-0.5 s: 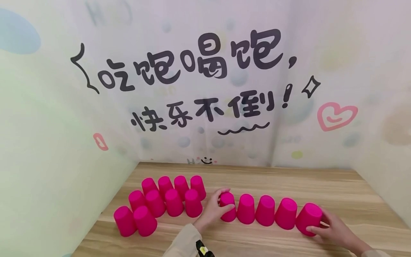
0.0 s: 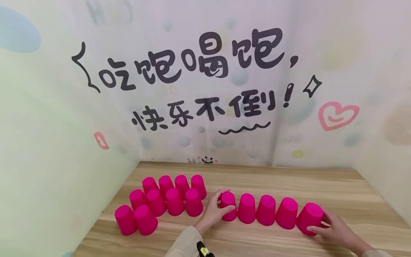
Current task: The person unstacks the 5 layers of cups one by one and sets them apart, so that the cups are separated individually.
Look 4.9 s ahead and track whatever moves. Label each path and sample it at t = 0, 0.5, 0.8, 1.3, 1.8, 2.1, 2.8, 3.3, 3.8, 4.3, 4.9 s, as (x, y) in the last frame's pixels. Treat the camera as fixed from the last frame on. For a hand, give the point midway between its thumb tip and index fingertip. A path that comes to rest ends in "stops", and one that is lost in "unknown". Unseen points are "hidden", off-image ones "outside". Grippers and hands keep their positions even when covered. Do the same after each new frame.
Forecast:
pink plastic cup: (229, 206) (228, 205) (225, 197) (198, 189) (168, 204) (164, 218) (166, 221) (164, 220) stops
left hand: (231, 197) (231, 195) (228, 188) (200, 181) (168, 194) (166, 207) (168, 210) (166, 209) (166, 207) (173, 188) (228, 190)

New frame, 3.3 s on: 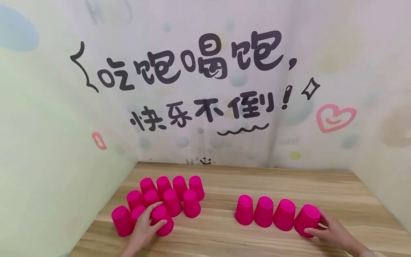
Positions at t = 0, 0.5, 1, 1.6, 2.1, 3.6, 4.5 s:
pink plastic cup: (245, 210) (245, 210) (245, 210) (245, 210) (245, 209) (231, 206) (188, 216)
left hand: (164, 210) (164, 208) (171, 189) (226, 192) (247, 198) (233, 197) (189, 208)

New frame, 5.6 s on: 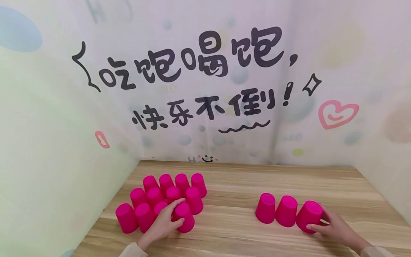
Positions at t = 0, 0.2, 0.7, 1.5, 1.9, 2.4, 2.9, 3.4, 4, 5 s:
pink plastic cup: (266, 208) (266, 208) (266, 208) (266, 208) (268, 208) (267, 208) (255, 195) (226, 182) (217, 185) (215, 185)
left hand: (184, 208) (184, 206) (191, 191) (265, 198) (275, 200) (271, 200) (259, 187) (230, 174) (218, 177) (221, 170)

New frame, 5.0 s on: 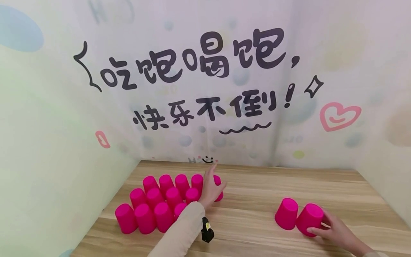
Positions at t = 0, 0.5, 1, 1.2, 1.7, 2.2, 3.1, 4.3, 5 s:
pink plastic cup: (287, 213) (287, 213) (287, 213) (288, 214) (286, 215) (277, 213) (224, 200) (212, 203) (212, 204)
left hand: (221, 171) (253, 173) (291, 200) (291, 202) (289, 206) (280, 204) (227, 192) (213, 194) (214, 195)

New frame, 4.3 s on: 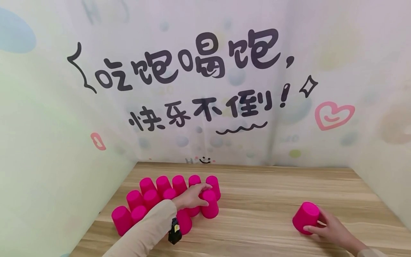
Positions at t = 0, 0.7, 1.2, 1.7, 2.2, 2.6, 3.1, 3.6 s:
pink plastic cup: (306, 218) (306, 218) (300, 216) (255, 212) (216, 220) (208, 223) (203, 222) (203, 222)
right hand: (305, 217) (304, 217) (298, 213) (253, 209) (213, 217) (205, 221) (201, 220) (201, 220)

